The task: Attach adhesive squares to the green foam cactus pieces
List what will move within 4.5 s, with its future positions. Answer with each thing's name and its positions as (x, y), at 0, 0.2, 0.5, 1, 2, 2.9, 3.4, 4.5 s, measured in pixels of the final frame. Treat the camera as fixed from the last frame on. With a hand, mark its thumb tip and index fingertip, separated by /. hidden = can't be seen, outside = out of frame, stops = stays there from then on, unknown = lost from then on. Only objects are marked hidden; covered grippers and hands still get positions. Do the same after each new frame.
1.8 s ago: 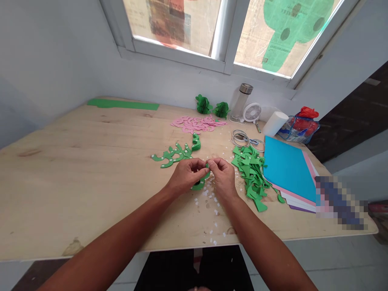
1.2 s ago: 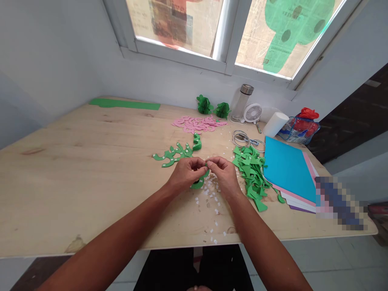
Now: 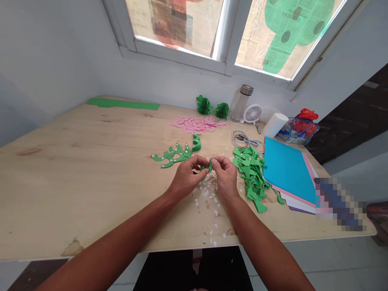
green foam cactus piece: (207, 168) (208, 170) (205, 171) (205, 171) (205, 171) (206, 169) (207, 171) (203, 155)
left hand: (210, 170)/(208, 167) (210, 167)/(206, 160) (208, 166)/(205, 162) (208, 167)/(206, 163) (208, 168)/(207, 163) (210, 170)/(208, 164) (210, 167)/(208, 165) (202, 159)/(199, 153)
right hand: (212, 160)/(212, 162) (213, 160)/(213, 161) (213, 159)/(212, 160) (212, 160)/(213, 161) (211, 160)/(213, 160) (213, 160)/(212, 159) (212, 161)/(212, 160) (206, 166)/(206, 165)

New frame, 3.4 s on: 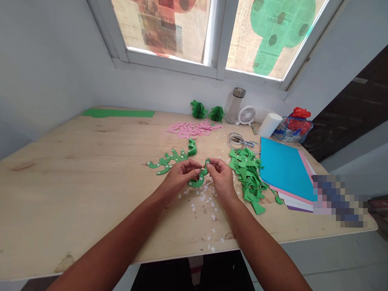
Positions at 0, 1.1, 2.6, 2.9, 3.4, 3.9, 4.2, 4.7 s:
green foam cactus piece: (201, 175) (196, 159) (203, 162) (203, 162) (202, 163) (200, 162) stops
left hand: (204, 170)/(203, 169) (195, 163)/(192, 157) (201, 165)/(201, 167) (201, 164)/(199, 164) (197, 164)/(193, 164) stops
right hand: (206, 164)/(207, 163) (201, 170)/(200, 169) (206, 164)/(209, 159) (205, 165)/(209, 159) (203, 165)/(208, 160) (203, 165)/(206, 162) (202, 167)/(204, 162) (204, 168)/(198, 167)

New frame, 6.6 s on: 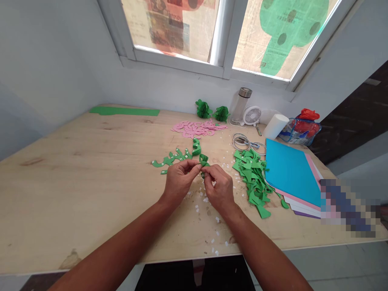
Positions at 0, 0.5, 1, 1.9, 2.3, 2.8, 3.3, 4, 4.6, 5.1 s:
green foam cactus piece: (204, 162) (204, 162) (205, 163) (207, 158) (207, 158) (209, 155) (207, 155) (206, 155) (206, 156) (209, 155)
left hand: (203, 168)/(202, 168) (203, 167)/(202, 168) (205, 168)/(204, 162) (204, 169)/(207, 169) (205, 170)/(208, 173) (204, 170)/(205, 171) (205, 168)/(207, 169) (206, 167)/(206, 170) (206, 167)/(206, 169) (201, 167)/(201, 164)
right hand: (208, 175)/(199, 172) (208, 175)/(199, 172) (208, 170)/(203, 169) (212, 168)/(206, 162) (213, 167)/(207, 163) (212, 170)/(205, 163) (209, 173)/(201, 165) (209, 173)/(200, 165) (210, 172)/(202, 164) (213, 168)/(207, 162)

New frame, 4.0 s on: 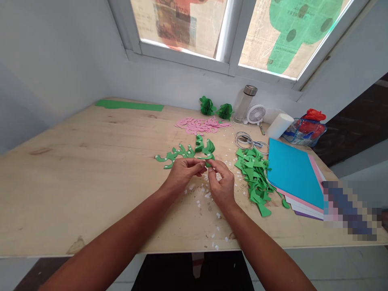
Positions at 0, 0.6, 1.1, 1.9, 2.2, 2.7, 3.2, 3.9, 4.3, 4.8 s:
left hand: (209, 164)/(208, 166) (209, 163)/(209, 166) (204, 163)/(204, 160) (204, 161)/(202, 158) (208, 163)/(209, 166) (207, 163)/(207, 164) (208, 164)/(209, 165) stops
right hand: (211, 170)/(203, 161) (212, 169)/(205, 161) (216, 165)/(210, 159) (215, 165)/(210, 159) (214, 166)/(209, 159) (214, 165)/(209, 160) (218, 160)/(217, 163) (215, 161)/(212, 165) stops

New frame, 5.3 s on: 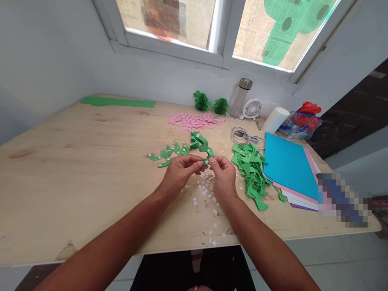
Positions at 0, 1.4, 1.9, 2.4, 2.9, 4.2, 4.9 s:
green foam cactus piece: (206, 148) (204, 147) (205, 147) (209, 151) (206, 151) (202, 163) (202, 166)
left hand: (207, 163)/(207, 164) (207, 163)/(205, 164) (207, 165)/(205, 166) (209, 168)/(206, 167) (206, 162)/(205, 157) (205, 162)/(201, 166) (202, 160)/(200, 155)
right hand: (210, 158)/(210, 163) (209, 160)/(208, 163) (211, 158)/(214, 153) (209, 159)/(213, 152) (207, 160)/(212, 153) (202, 162)/(200, 161) (202, 162)/(201, 165)

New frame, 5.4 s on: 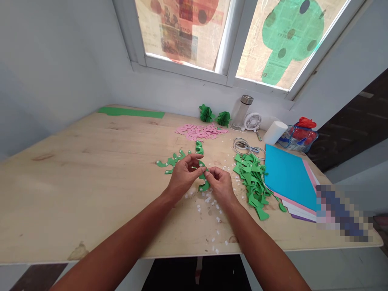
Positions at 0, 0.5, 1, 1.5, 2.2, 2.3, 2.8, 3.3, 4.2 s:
left hand: (206, 169)/(204, 159) (205, 166)/(203, 162) (202, 163)/(202, 163) (198, 158)/(201, 157) (202, 162)/(200, 165) (201, 160)/(201, 164) (206, 169)/(203, 165) (206, 170)/(203, 167) (207, 169)/(206, 165)

